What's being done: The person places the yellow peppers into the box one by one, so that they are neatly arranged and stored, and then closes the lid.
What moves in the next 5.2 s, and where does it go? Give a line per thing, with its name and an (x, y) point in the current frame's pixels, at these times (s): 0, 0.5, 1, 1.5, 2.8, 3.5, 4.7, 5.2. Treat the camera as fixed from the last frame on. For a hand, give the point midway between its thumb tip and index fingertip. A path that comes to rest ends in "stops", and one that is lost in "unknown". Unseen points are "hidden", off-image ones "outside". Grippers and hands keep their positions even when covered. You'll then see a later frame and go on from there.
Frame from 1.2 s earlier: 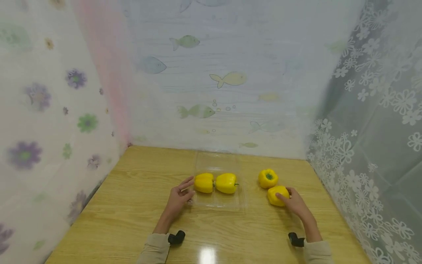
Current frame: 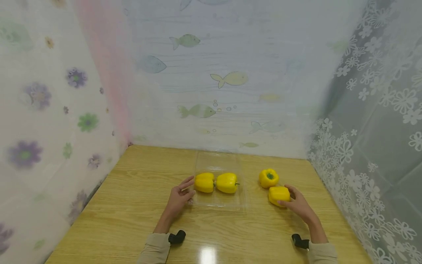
yellow bell pepper: (279, 196) (278, 197) (276, 197) (272, 196) (253, 191) (242, 190) (231, 191) (225, 193)
right hand: (279, 193) (277, 193) (275, 193) (271, 192) (253, 189) (242, 189) (229, 189) (224, 192)

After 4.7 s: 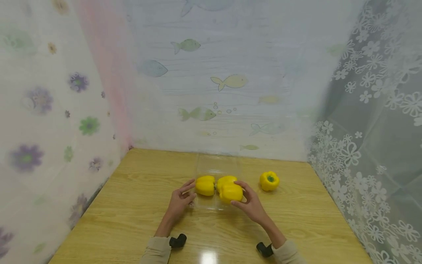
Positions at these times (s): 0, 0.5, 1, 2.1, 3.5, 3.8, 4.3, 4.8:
yellow bell pepper: (231, 194) (225, 196) (220, 196) (208, 197) stops
right hand: (230, 192) (225, 195) (218, 194) (210, 195) stops

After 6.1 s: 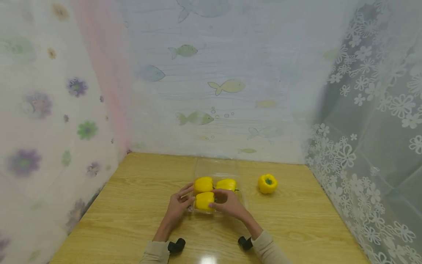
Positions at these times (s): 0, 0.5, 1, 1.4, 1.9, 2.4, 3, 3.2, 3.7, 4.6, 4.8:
right hand: (208, 198) (211, 195) (217, 188) (232, 180) (252, 173) (262, 176) (264, 180) (265, 181) (267, 181) (271, 182) (272, 182)

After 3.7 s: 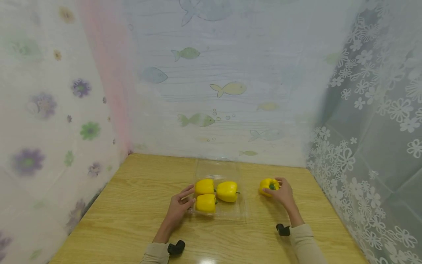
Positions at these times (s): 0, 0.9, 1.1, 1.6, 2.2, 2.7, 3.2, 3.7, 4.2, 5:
yellow bell pepper: (269, 187) (271, 189) (272, 189) (274, 190) (270, 183) (268, 183) (261, 186) (252, 191) (244, 194) (235, 198)
right hand: (268, 184) (272, 184) (272, 185) (272, 186) (272, 183) (270, 183) (263, 187) (254, 191) (246, 196) (237, 200)

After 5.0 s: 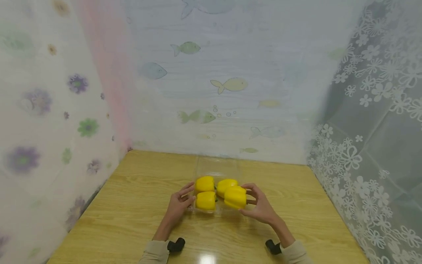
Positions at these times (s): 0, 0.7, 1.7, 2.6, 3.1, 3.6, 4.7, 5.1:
yellow bell pepper: (235, 197) (231, 200) (229, 202) stops
right hand: (237, 199) (233, 201) (230, 201) (229, 200) (230, 199) (229, 199) (245, 184) (250, 180)

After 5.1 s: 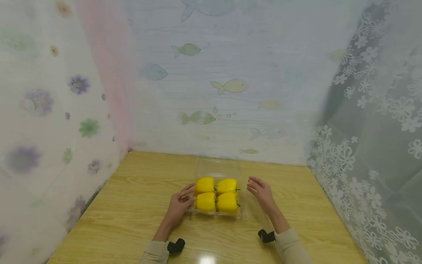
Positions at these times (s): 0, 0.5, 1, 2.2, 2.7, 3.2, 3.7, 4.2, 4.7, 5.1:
clear plastic box lid: (218, 167) (218, 167) (219, 167) (218, 155) (220, 154) (220, 156) (219, 156) (219, 157) (220, 159) (221, 162)
right hand: (247, 179) (244, 176) (241, 173) (241, 164) (242, 165) (242, 165) (241, 165) (241, 166) (242, 167) (243, 169)

